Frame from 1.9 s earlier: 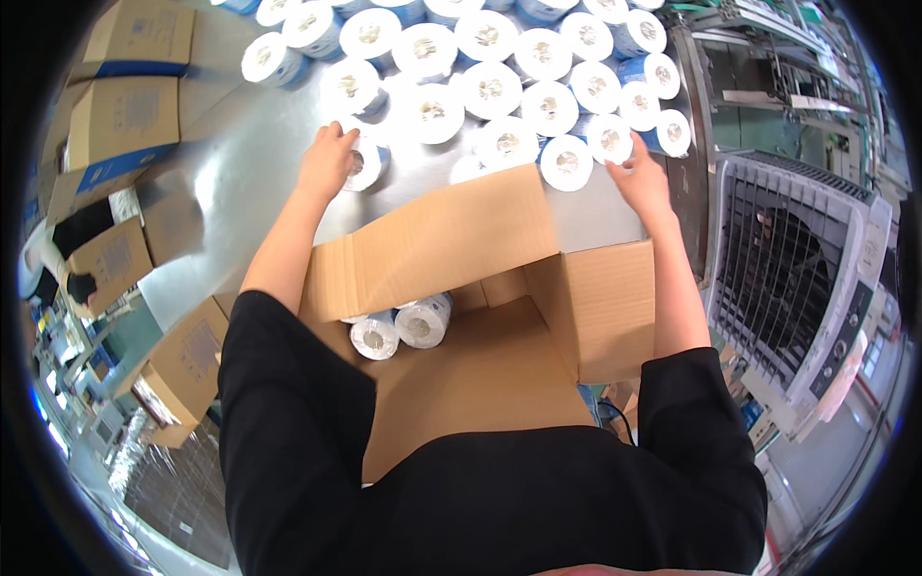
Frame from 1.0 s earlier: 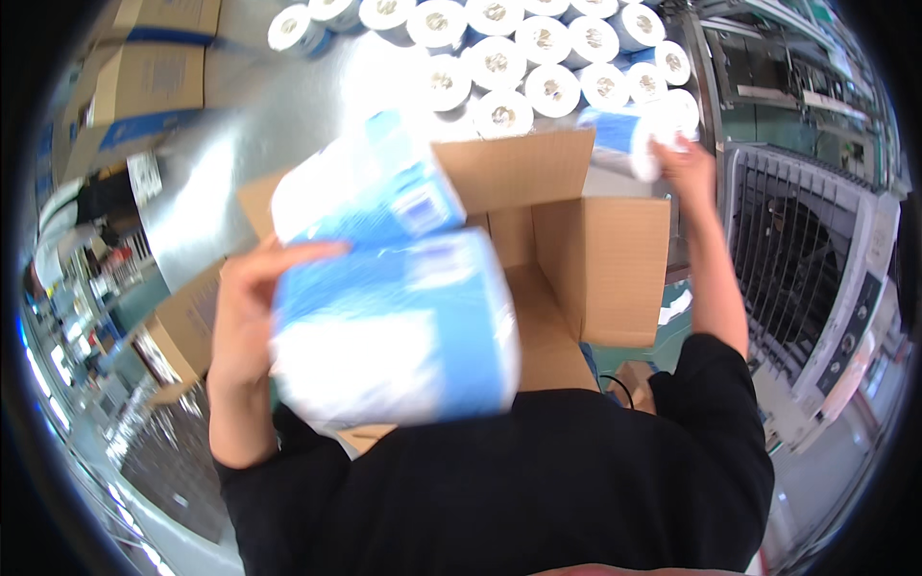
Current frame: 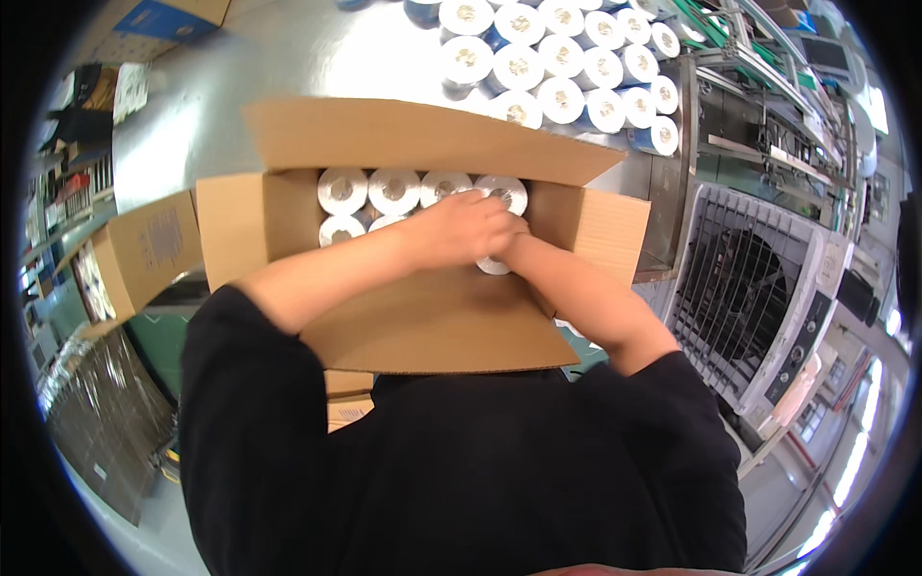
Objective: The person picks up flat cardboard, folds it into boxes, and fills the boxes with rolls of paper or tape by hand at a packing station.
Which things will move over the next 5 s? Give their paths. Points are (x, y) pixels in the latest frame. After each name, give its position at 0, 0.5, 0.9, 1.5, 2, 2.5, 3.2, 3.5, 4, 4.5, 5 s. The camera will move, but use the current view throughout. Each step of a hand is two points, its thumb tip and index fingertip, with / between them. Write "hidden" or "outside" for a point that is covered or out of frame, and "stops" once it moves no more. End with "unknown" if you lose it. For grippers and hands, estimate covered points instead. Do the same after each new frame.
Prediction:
pair of wrapped paper rolls: hidden (467, 80) (465, 111) (249, 124) (319, 239) (315, 235) (309, 229) (306, 227) (306, 227) hidden hidden
pair of wrapped paper rolls: hidden (544, 86) (532, 116) (680, 71) (380, 242) (377, 215) (377, 215) (377, 215) (377, 215) (377, 215) hidden
pair of wrapped paper rolls: hidden hidden hidden hidden hidden (503, 60) (385, 167) (413, 227) (424, 216) stops
pair of wrapped paper rolls: hidden hidden hidden hidden (615, 109) (613, 120) (696, 146) (502, 262) (489, 207) stops
pair of wrapped paper rolls: hidden hidden hidden hidden hidden (421, 19) (421, 19) (421, 19) (421, 19) (412, 29) (275, 288)
pair of wrapped paper rolls: hidden hidden hidden hidden hidden hidden (579, 67) (579, 67) (579, 67) (556, 86) (657, 86)
left hand: (483, 240)/(501, 227) (456, 100)/(466, 73) (460, 138)/(468, 116) (253, 86)/(269, 59) (320, 266)/(324, 252) (500, 80)/(513, 56) (392, 101)/(419, 76) (428, 239)/(429, 219) (408, 19)/outside (425, 32)/(412, 19) (245, 218)/(250, 195)
right hand: (497, 243)/(497, 218) (507, 97)/(488, 107) (513, 130)/(556, 106) (691, 117)/(720, 83) (383, 256)/(376, 216) (606, 129)/(634, 130) (702, 185)/(728, 160) (529, 302)/(513, 248) (575, 84)/(586, 84) (537, 82)/(575, 98) (672, 118)/(697, 99)

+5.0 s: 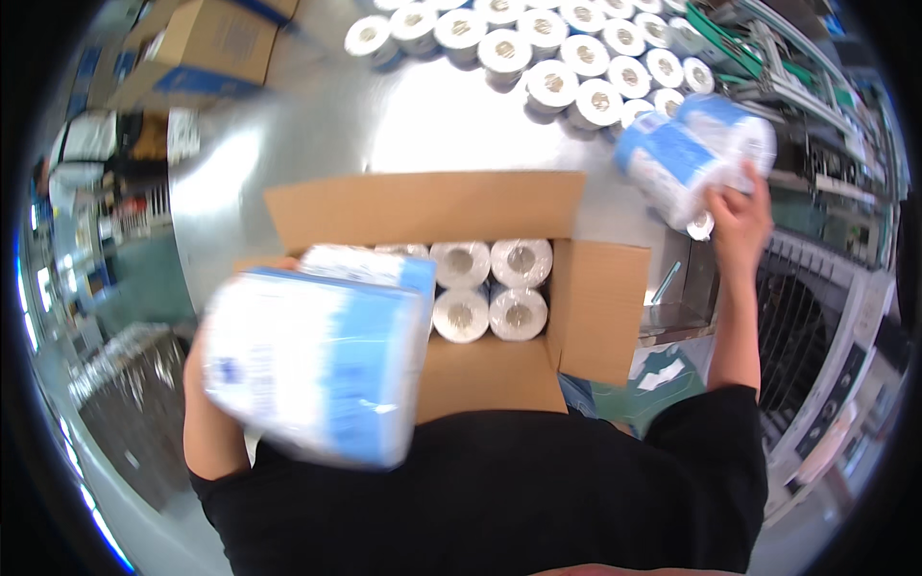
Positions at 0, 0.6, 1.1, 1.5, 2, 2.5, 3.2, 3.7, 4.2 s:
brown cardboard box with blue label: (454, 288) (454, 288) (454, 288) (454, 288) (454, 288) (454, 288) (398, 286) (394, 293) (400, 312)
pair of wrapped paper rolls: (324, 353) (334, 302) (329, 296) (325, 291) (321, 285) (321, 285) (321, 285) hidden hidden
pair of wrapped paper rolls: (694, 156) (392, 302) (393, 292) (393, 292) (393, 292) (393, 292) (393, 292) hidden hidden
pair of wrapped paper rolls: hidden hidden (486, 50) (467, 54) (481, 328) (454, 280) (459, 270) hidden hidden
pair of wrapped paper rolls: hidden hidden (613, 111) (603, 112) (671, 176) (526, 300) (527, 280) hidden hidden
left hand: (298, 300)/(303, 275) (332, 284)/(334, 272) (499, 60)/(487, 31) (481, 51)/(465, 34) (452, 338)/(458, 308) (444, 320)/(464, 294) (299, 311)/(250, 277) (364, 293)/(353, 276) (423, 289)/(397, 256)
right hand: (708, 191)/(736, 165) (410, 323)/(395, 272) (598, 138)/(629, 125) (595, 123)/(622, 105) (678, 251)/(728, 185) (550, 311)/(542, 278) (541, 313)/(547, 274) (547, 236)/(528, 250) (558, 289)/(547, 276)

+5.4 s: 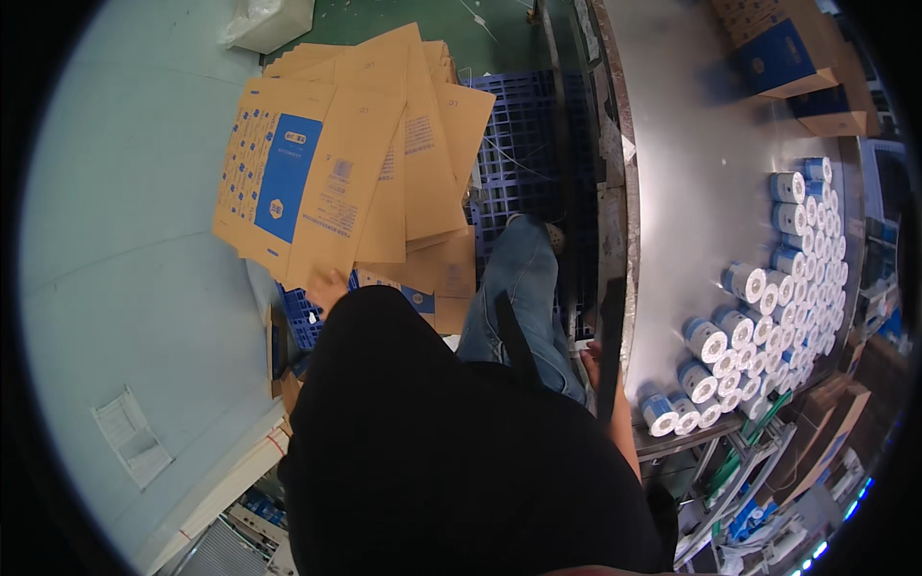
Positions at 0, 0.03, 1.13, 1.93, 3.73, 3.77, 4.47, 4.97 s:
brown cardboard box with blue label: (305, 180) (299, 185) (764, 306) (799, 283) (760, 279) (746, 294) (689, 279) (659, 254)
left hand: (332, 276)/(303, 280) (325, 280)/(306, 286) (776, 176)/(818, 145) (787, 145)/(792, 136) (716, 131)/(715, 130) (705, 150)/(708, 145) (700, 155)/(703, 125) (767, 259)/(788, 249)
right hand: (587, 354)/(591, 345) (584, 353)/(589, 344) (663, 351)/(678, 348) (727, 396)/(740, 387) (807, 310)/(799, 288) (789, 283)/(780, 268) (659, 409)/(661, 420) (653, 358)/(663, 356)

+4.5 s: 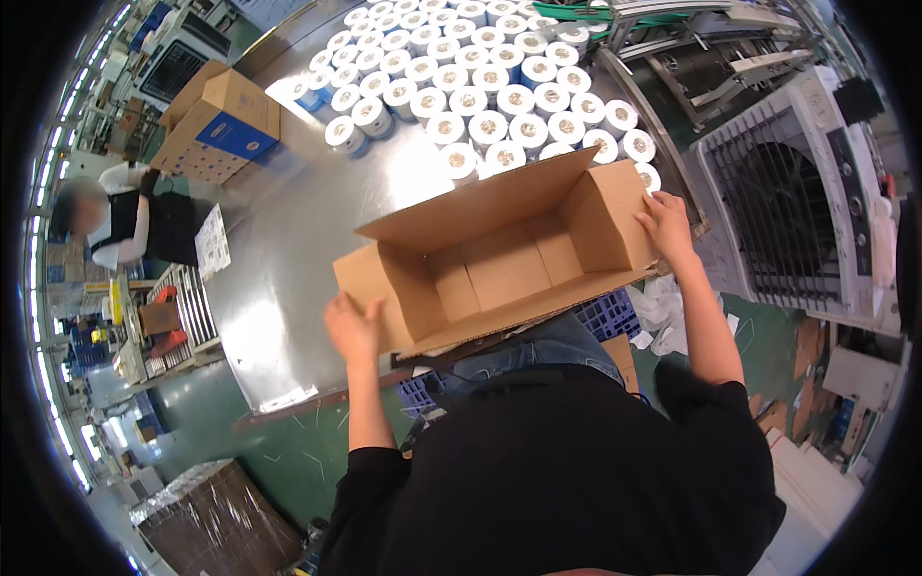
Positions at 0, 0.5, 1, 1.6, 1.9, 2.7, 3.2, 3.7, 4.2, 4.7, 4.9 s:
brown cardboard box with blue label: (497, 259) (488, 302) (487, 270) stops
pair of wrapped paper rolls: hidden hidden (443, 180) (384, 141) (427, 295) hidden hidden (400, 279) (400, 279) (400, 279) hidden
pair of wrapped paper rolls: hidden hidden (603, 159) (595, 128) (517, 252) (449, 262) (449, 262) (449, 262) (449, 262) (449, 262) hidden
pair of wrapped paper rolls: hidden hidden hidden hidden hidden (463, 136) (404, 164) (482, 272) (465, 237) stops
pair of wrapped paper rolls: hidden hidden hidden hidden hidden (549, 133) (553, 123) (527, 250) (503, 222) stops
pair of wrapped paper rolls: hidden hidden hidden hidden hidden hidden hidden hidden (474, 113) (465, 93) (383, 194)
pair of wrapped paper rolls: hidden hidden hidden hidden hidden hidden hidden hidden (533, 87) (553, 107) (588, 74)
left hand: (385, 298)/(358, 298) (433, 241)/(407, 214) (452, 191)/(449, 170) (375, 145)/(374, 129) (425, 296)/(422, 289) (465, 148)/(470, 131) (409, 134)/(415, 136) (493, 278)/(495, 259) (480, 129)/(480, 108) (469, 103)/(461, 93) (384, 163)/(397, 161)
right hand: (635, 216)/(646, 199) (585, 253)/(581, 235) (584, 181)/(593, 172) (611, 143)/(616, 117) (560, 270)/(529, 234) (541, 148)/(566, 134) (560, 132)/(570, 118) (538, 277)/(528, 252) (525, 108)/(547, 109) (555, 110)/(574, 100) (595, 111)/(604, 79)

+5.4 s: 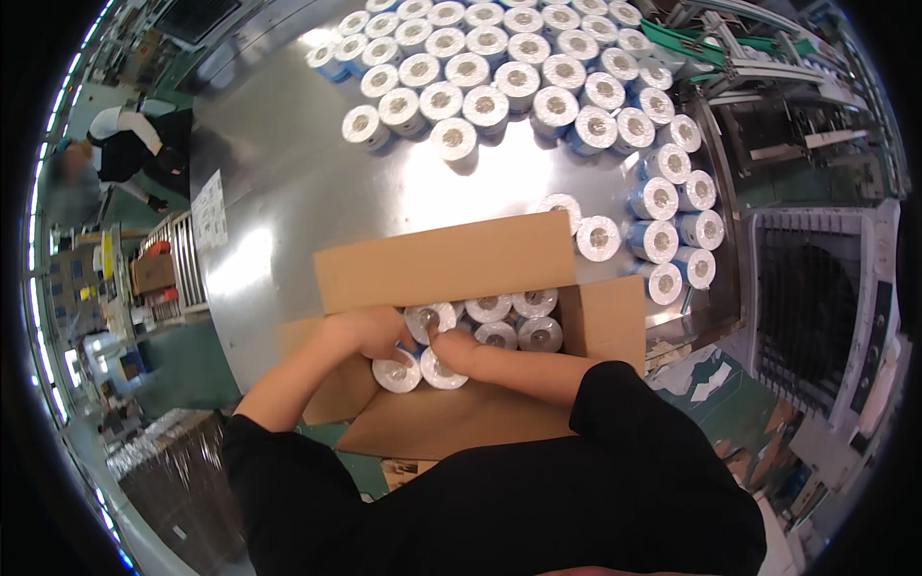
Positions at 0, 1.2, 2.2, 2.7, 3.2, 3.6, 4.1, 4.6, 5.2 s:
pair of wrapped paper rolls: hidden (430, 141) (470, 338) (470, 338) (470, 338) (470, 338) (470, 338) (470, 338) hidden
pair of wrapped paper rolls: hidden (616, 159) (521, 334) (521, 334) (521, 334) (521, 334) (521, 334) (521, 334) hidden
pair of wrapped paper rolls: hidden hidden hidden (552, 192) (394, 340) (353, 370) stops
pair of wrapped paper rolls: hidden hidden hidden (600, 290) (669, 285) (433, 389) (392, 360) stops
pair of wrapped paper rolls: hidden hidden (358, 135) (358, 135) (358, 135) (358, 135) (352, 141) (369, 157) (449, 350)
pair of wrapped paper rolls: hidden hidden hidden hidden hidden (636, 216) (636, 216) (642, 220) (578, 303)
left hand: (411, 348)/(413, 333) (424, 151)/(414, 116) (513, 203)/(530, 168) (544, 202)/(554, 192) (370, 299)/(379, 280) (355, 393)/(363, 367) (354, 139)/(329, 135) (341, 159)/(338, 144) (452, 368)/(465, 346)
right hand: (440, 359)/(434, 326) (614, 167)/(632, 145) (571, 272)/(576, 262) (608, 297)/(631, 281) (670, 295)/(695, 278) (453, 406)/(434, 366) (563, 276)/(560, 260) (649, 243)/(634, 205) (603, 346)/(612, 290)

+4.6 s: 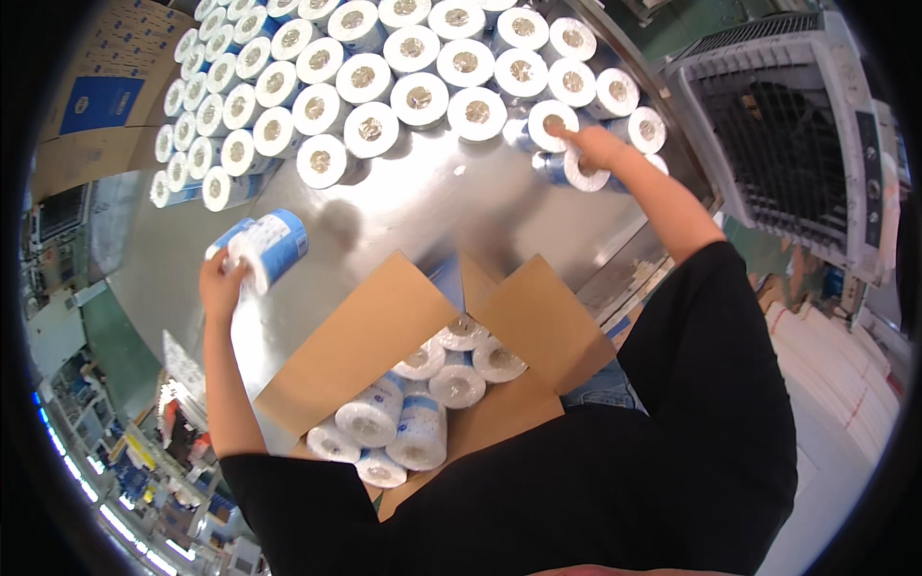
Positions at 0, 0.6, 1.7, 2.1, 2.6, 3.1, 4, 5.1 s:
brown cardboard box with blue label: (432, 374) (432, 374) (405, 384) (386, 352) (381, 396) (245, 470) (278, 478) (278, 478)
flat cardboard box with blue label: hidden hidden hidden hidden hidden (527, 553) (576, 521) outside
pair of wrapped paper rolls: (259, 248) (432, 402) (426, 399) hidden hidden hidden hidden hidden
pair of wrapped paper rolls: (566, 147) (513, 375) (480, 370) hidden hidden hidden hidden hidden
left hand: (237, 270)/(226, 255) (445, 411)/(444, 390) (392, 477)/(365, 468) (334, 373)/(300, 370) (405, 434)/(355, 432) (278, 449)/(252, 460) (578, 438)/(565, 452) (553, 505)/(553, 491)
right hand: (586, 163)/(550, 131) (571, 369)/(550, 336) (490, 353)/(497, 332) (489, 348)/(492, 284) (465, 365)/(456, 348) (431, 434)/(429, 419) (572, 392)/(567, 379) (566, 493)/(544, 513)

